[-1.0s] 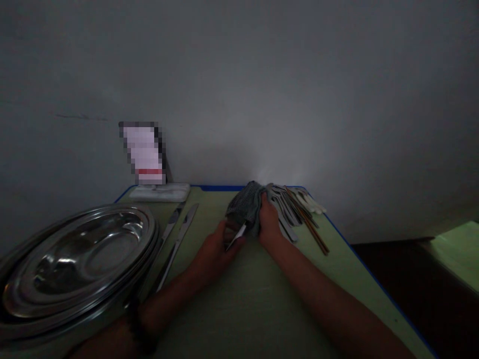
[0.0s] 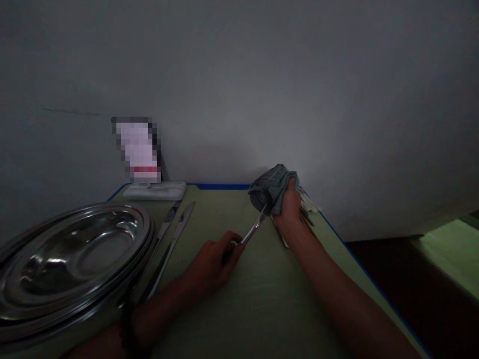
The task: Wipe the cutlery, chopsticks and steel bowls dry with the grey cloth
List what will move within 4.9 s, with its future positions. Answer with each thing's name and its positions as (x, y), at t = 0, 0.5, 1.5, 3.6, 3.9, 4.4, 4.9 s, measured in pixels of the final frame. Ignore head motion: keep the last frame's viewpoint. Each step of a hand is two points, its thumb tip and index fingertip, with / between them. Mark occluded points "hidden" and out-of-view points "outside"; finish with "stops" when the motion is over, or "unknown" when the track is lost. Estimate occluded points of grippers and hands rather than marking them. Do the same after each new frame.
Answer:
grey cloth: (257, 198) (281, 182) (239, 207) hidden (285, 186) (263, 194) (244, 210)
steel table knife: (256, 225) (249, 221) (239, 214) (258, 224) (265, 223) (258, 225) (224, 188)
left hand: (243, 246)/(243, 247) (235, 236)/(236, 238) (230, 237)/(229, 238) (248, 256)/(238, 272) (242, 265)/(230, 279) (246, 258)/(239, 269) (223, 223)/(224, 236)

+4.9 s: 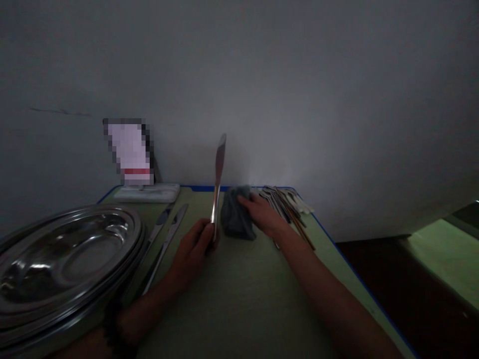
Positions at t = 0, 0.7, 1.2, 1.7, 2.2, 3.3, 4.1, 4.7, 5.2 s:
grey cloth: (237, 212) (224, 216) (224, 216) (224, 216) (224, 216) (244, 208) (225, 205) (228, 208) (224, 209)
steel table knife: (217, 191) (268, 192) (274, 211) hidden hidden hidden hidden hidden hidden
steel table knife: (166, 244) (166, 244) (166, 244) (166, 244) (166, 244) (202, 236) (214, 214) (225, 216) (220, 218)
left hand: (216, 226)/(217, 239) (227, 241)/(228, 233) (227, 249)/(236, 229) (228, 251)/(232, 232) (224, 247)/(224, 228) (203, 245)/(205, 245) (211, 222)/(215, 207) (220, 229)/(221, 232) (218, 227)/(221, 229)
right hand: (242, 194)/(239, 192) (266, 194)/(263, 190) (268, 207)/(261, 206) (267, 207)/(264, 209) (243, 204)/(240, 201) (252, 214)/(249, 201) (233, 205)/(222, 205) (234, 204)/(232, 203) (234, 201)/(228, 201)

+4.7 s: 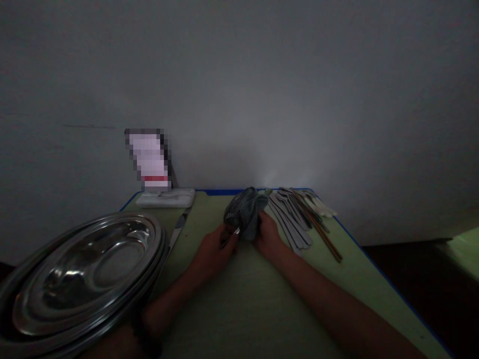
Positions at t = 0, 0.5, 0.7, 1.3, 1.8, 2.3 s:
grey cloth: (245, 211) (241, 213) (245, 214) (242, 220) (279, 198) (276, 202)
steel table knife: (242, 220) (237, 222) (244, 223) (244, 223) (266, 231) (265, 233)
left hand: (238, 234)/(239, 237) (236, 232)/(239, 234) (239, 237)/(242, 240) (238, 238)/(242, 241) (253, 261)/(258, 250) (253, 265)/(258, 247)
right hand: (251, 208)/(249, 206) (251, 204)/(245, 205) (262, 201)/(250, 203) (256, 208)/(245, 217) (295, 184)/(284, 185) (284, 186)/(275, 190)

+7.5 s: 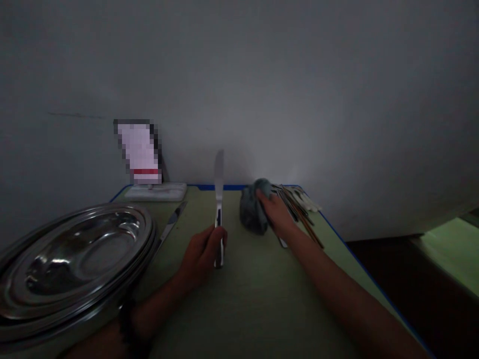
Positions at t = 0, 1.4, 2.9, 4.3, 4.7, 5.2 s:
grey cloth: hidden (229, 219) (229, 223) (238, 223) (235, 209) (221, 214)
steel table knife: (219, 207) (280, 211) hidden hidden hidden hidden
steel table knife: (164, 235) (164, 235) (207, 246) (220, 220) (216, 204) (225, 211)
left hand: (224, 230)/(223, 249) (239, 250)/(236, 257) (220, 270)/(218, 252) (219, 230)/(223, 237) (211, 221)/(221, 220) (226, 234)/(225, 234)

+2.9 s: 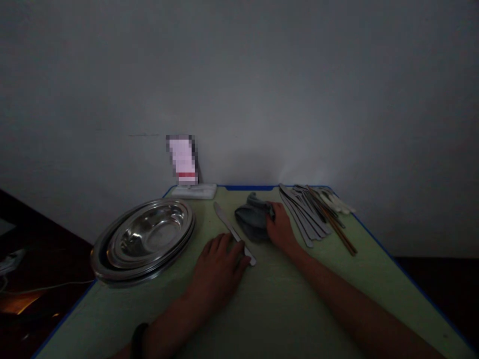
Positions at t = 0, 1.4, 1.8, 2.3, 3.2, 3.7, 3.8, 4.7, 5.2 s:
grey cloth: (254, 217) (262, 218) (259, 205) (246, 209) (246, 209) (248, 209) (247, 210) (255, 210) (260, 204)
steel table knife: (235, 234) (246, 213) (242, 199) (250, 205) (251, 207) (254, 206) (254, 207) (257, 213) (259, 214)
left hand: (246, 257)/(244, 242) (245, 222)/(249, 229) (238, 214)/(247, 214) (251, 227)/(250, 227) (248, 223)/(246, 237) (250, 220)/(246, 235) (251, 220)/(246, 237) (254, 231)/(253, 241) (256, 236)/(256, 249)
right hand: (271, 213)/(265, 203) (265, 211)/(265, 207) (276, 195)/(265, 194) (256, 203)/(254, 202) (249, 209)/(248, 203) (245, 213)/(251, 202) (246, 212)/(248, 204) (261, 200)/(258, 206) (272, 193)/(265, 199)

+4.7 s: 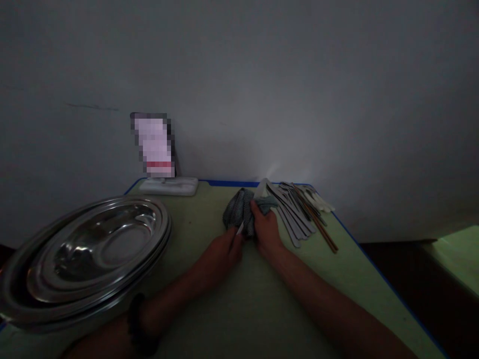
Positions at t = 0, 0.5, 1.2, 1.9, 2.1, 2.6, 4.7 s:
grey cloth: (243, 211) (249, 205) (260, 198) (241, 214) (236, 217) (277, 191) (244, 226)
steel table knife: (248, 216) (252, 218) (258, 220) (256, 220) (244, 214) (267, 218) (270, 187)
left hand: (243, 236)/(241, 246) (246, 242)/(244, 255) (246, 248)/(246, 258) (246, 241)/(244, 253) (239, 231)/(240, 238) (250, 251)/(247, 260) (246, 243)/(249, 238)
right hand: (250, 201)/(246, 206) (263, 193)/(255, 199) (272, 185)/(265, 191) unknown

